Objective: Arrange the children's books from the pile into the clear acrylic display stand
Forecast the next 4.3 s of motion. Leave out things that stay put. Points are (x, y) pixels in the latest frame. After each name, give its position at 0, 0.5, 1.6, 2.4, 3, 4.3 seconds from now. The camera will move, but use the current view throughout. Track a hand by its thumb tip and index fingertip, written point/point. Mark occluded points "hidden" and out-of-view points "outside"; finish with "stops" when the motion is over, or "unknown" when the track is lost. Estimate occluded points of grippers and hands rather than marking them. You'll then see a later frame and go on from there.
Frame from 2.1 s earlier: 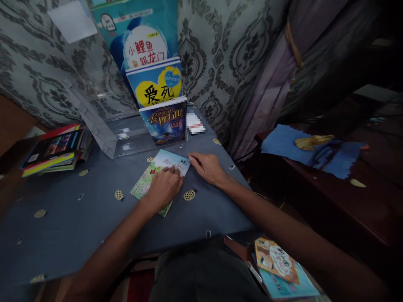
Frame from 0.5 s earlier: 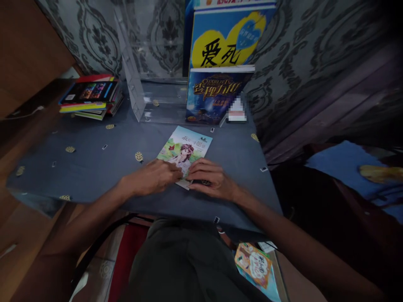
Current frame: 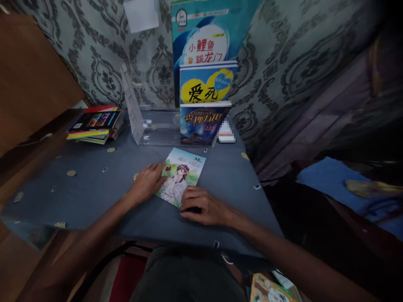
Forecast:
light green book with girl on cover: (179, 176) (182, 177) (203, 179) (195, 185) (192, 181) (205, 126)
left hand: (165, 176)/(166, 165) (175, 158)/(169, 162) (180, 184)/(195, 184) (171, 189)/(190, 187) (172, 188)/(191, 184) (182, 128)/(184, 127)
right hand: (179, 216)/(181, 216) (180, 213)/(181, 214) (203, 180)/(199, 173) (182, 163)/(176, 156) (199, 178)/(195, 164) (217, 131)/(213, 133)

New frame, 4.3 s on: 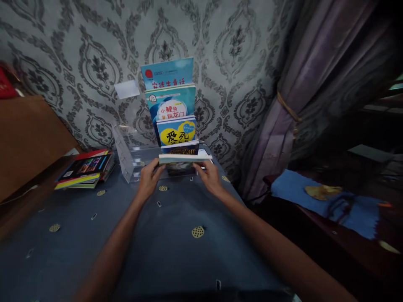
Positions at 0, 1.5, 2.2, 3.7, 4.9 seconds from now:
right hand: (194, 164)/(192, 165) (196, 157)/(194, 152) (197, 156)/(192, 154) (196, 155)/(193, 154) (197, 156)/(195, 149)

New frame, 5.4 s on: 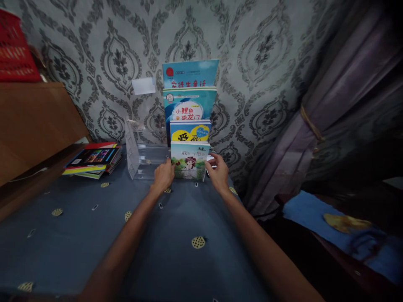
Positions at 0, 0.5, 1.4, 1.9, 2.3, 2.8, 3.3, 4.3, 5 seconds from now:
blue Earth book with black back cover: (93, 156) (93, 156) (93, 156) (93, 157) (93, 157) (95, 169) (97, 188) hidden (186, 213)
left hand: (173, 166)/(171, 164) (173, 166)/(170, 163) (159, 172)/(162, 169) (110, 165)/(102, 154) (107, 164)/(105, 160) (106, 182)/(105, 173) (104, 210)/(106, 197) unknown
right hand: (206, 161)/(209, 156) (195, 177)/(193, 170) (199, 181)/(199, 171) (199, 190)/(197, 182) (199, 192)/(196, 185) (198, 192)/(194, 187) (198, 193)/(194, 188) (198, 195)/(191, 189) (176, 218)/(171, 208)

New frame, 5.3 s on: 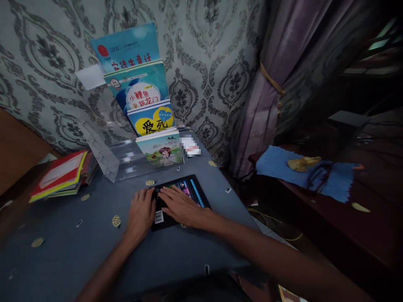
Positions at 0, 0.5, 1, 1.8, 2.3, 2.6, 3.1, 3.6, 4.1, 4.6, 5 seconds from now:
blue Earth book with black back cover: (178, 201) (171, 203) (172, 203) (172, 204) (173, 205) (175, 210) (185, 236) (174, 251) (171, 235) (163, 206) (176, 202)
left hand: (153, 199)/(156, 190) (156, 197)/(159, 187) (157, 198)/(162, 187) (158, 199)/(160, 187) (158, 200)/(159, 188) (159, 201)/(161, 189) (165, 214)/(169, 204) (170, 275)/(185, 243) (157, 241)/(165, 232) (146, 195)/(152, 194) (158, 186)/(156, 180)
right hand: (161, 209)/(156, 196) (174, 191)/(176, 177) (180, 191)/(182, 177) (180, 192)/(179, 179) (184, 207)/(182, 188) (192, 230)/(187, 201) (210, 273)/(192, 249) (193, 283)/(189, 265) (206, 231)/(199, 222) (192, 216)/(196, 217) (190, 201)/(197, 206)

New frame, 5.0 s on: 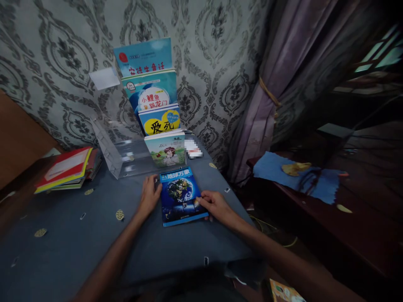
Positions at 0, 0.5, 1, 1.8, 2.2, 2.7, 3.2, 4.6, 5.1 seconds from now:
left hand: (162, 183)/(160, 177) (166, 185)/(166, 177) (164, 185)/(162, 176) (164, 185)/(164, 176) (180, 190)/(184, 181) (196, 215)/(205, 209) (180, 197)/(189, 189) (168, 184)/(173, 178) (168, 184)/(173, 178)
right hand: (193, 197)/(199, 203) (197, 189)/(202, 196) (165, 185)/(158, 175) (188, 172)/(182, 168) (189, 170)/(182, 168) (188, 171)/(182, 168) (187, 173)/(182, 169) (195, 234)/(182, 230) (201, 210)/(191, 202)

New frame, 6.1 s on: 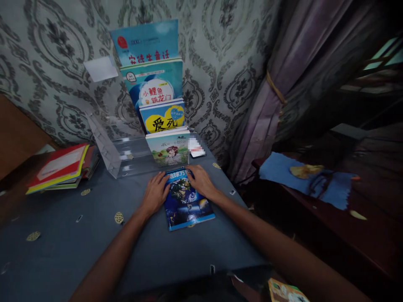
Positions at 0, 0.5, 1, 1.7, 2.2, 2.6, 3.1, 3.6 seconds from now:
left hand: (168, 184)/(170, 176) (168, 184)/(170, 176) (166, 181)/(165, 173) (170, 180)/(170, 178) (171, 180)/(170, 177) (164, 181)/(162, 176) (185, 184)/(186, 174) (186, 184)/(187, 175)

